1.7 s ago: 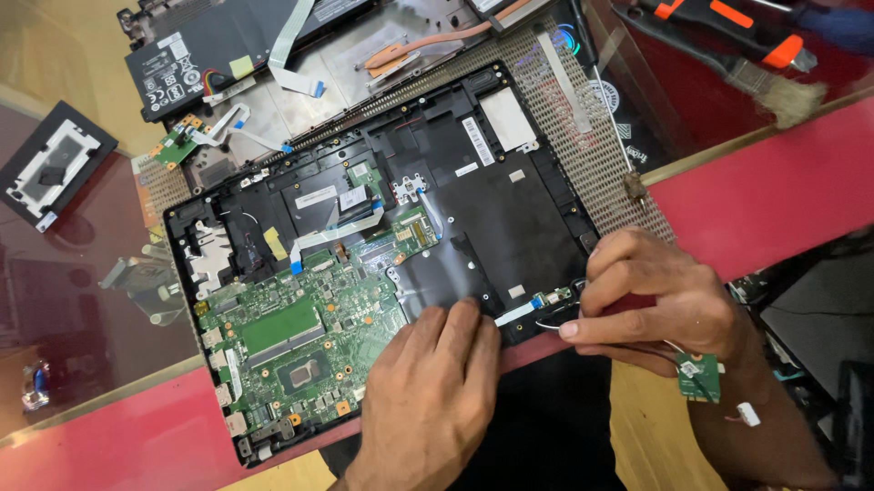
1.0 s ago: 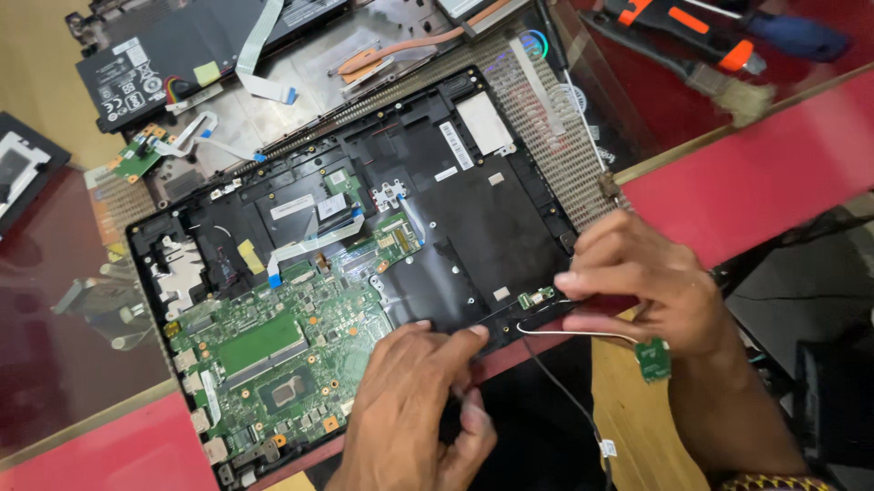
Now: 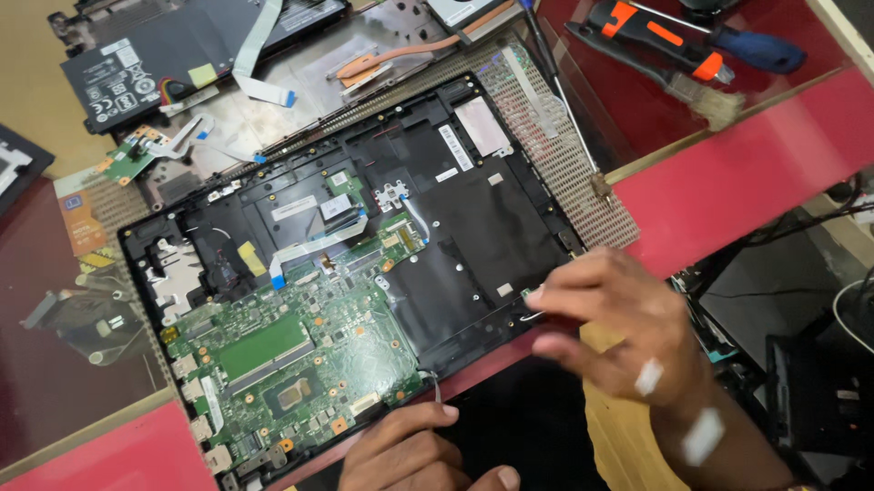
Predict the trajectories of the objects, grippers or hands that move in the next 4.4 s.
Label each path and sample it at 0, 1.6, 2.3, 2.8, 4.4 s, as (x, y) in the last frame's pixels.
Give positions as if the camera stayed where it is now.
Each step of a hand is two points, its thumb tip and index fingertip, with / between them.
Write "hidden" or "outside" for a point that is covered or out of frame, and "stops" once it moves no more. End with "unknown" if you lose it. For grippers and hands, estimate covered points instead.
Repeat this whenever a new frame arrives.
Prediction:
left hand: (521, 465)/outside (461, 429)/(460, 415) (448, 479)/(432, 471) (48, 422)/(104, 339) (113, 322)/(137, 346)
right hand: (540, 354)/(536, 309) (553, 405)/(542, 391) (590, 117)/(599, 125) (549, 118)/(512, 132) (502, 134)/(490, 139)

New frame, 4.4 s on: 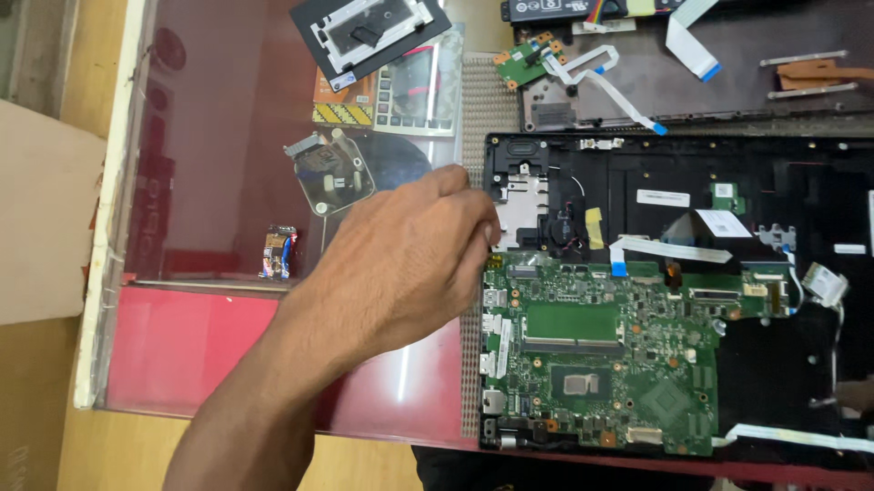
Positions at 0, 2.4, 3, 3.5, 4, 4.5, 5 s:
left hand: (485, 232)/(472, 258) (653, 267)/(654, 256) (620, 235)/(649, 256) (609, 262)/(642, 269) outside outside outside
right hand: (827, 200)/(799, 196) outside outside unknown

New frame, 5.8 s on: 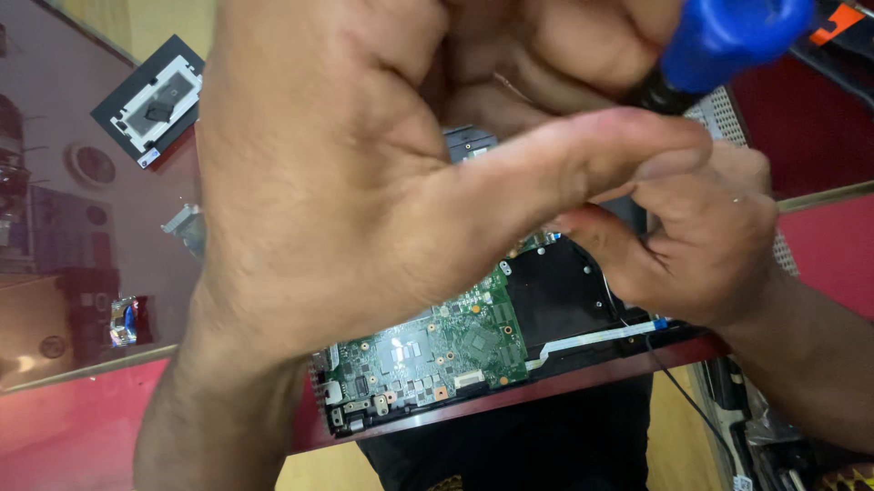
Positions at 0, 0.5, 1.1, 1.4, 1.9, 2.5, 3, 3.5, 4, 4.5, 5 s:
black screwdriver with blue cap: (655, 98) (671, 82) hidden hidden hidden (750, 12) outside outside outside outside outside
left hand: (484, 149)/outside (533, 106)/outside (555, 102)/(554, 28) (549, 85)/(546, 27) (545, 69)/(542, 34) outside outside outside outside outside outside
right hand: (559, 227)/(601, 199) (601, 188)/(651, 236) (575, 200)/(656, 252) (572, 167)/(637, 226) (573, 151)/(595, 183) (743, 6)/outside outside outside outside outside outside

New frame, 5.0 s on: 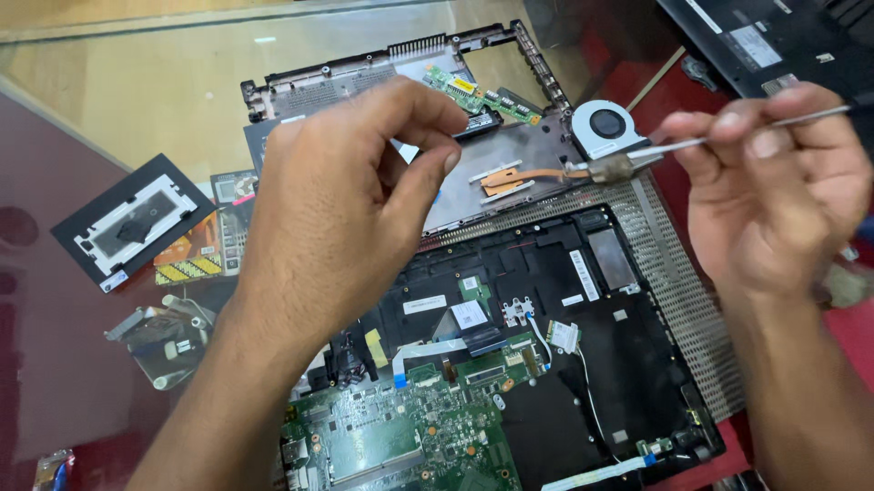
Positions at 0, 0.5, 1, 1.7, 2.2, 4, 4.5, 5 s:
black screwdriver with blue cap: (778, 124) (766, 174) (760, 167) outside outside hidden outside outside
left hand: (448, 163)/(461, 141) (458, 164)/(472, 147) (643, 334)/(667, 243) (524, 176)/(527, 183) (552, 167)/(539, 165) outside outside outside
right hand: (758, 140)/(773, 114) (816, 169)/(854, 124) (772, 186)/(795, 139) (833, 104)/(832, 95) (863, 118)/(841, 99) unknown

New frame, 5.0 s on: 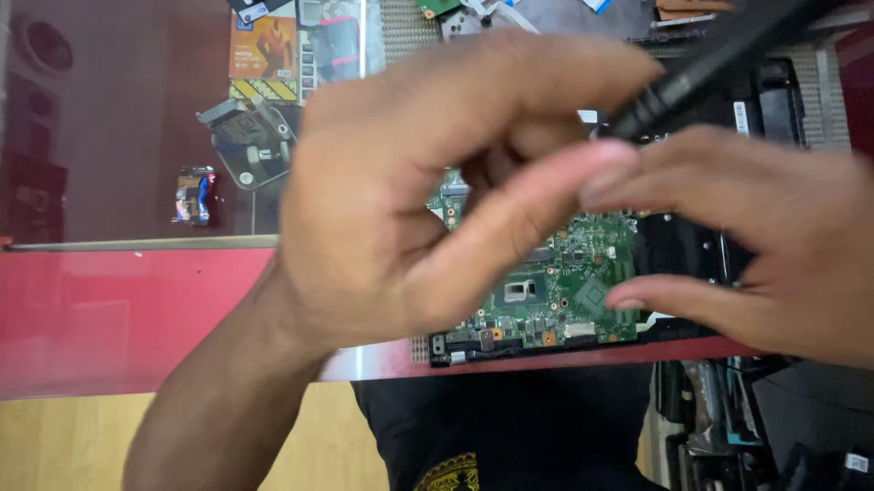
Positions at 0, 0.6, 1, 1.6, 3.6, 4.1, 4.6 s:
black screwdriver with blue cap: (631, 120) outside outside outside (681, 206) (662, 201) (672, 216)
left hand: (639, 212)/(658, 143) (506, 17)/outside (491, 13)/outside (485, 4)/outside (669, 188)/(682, 115) (659, 246)/(678, 172) (645, 254)/(673, 165)
right hand: (613, 316)/(590, 206) (615, 258)/(600, 176) (606, 221)/(615, 190) (602, 219)/(617, 190) unknown

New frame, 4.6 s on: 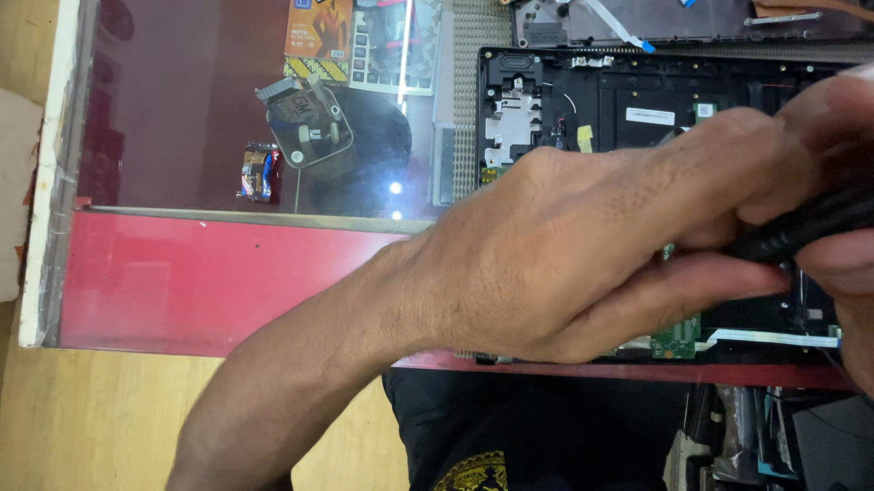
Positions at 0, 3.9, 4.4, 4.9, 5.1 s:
black screwdriver with blue cap: (772, 241) (649, 365) (590, 300) (661, 262) (687, 240)
left hand: (755, 285)/(803, 192) outside/(607, 365) (575, 389)/(546, 350) (571, 359)/(558, 322) (544, 327)/(541, 301)

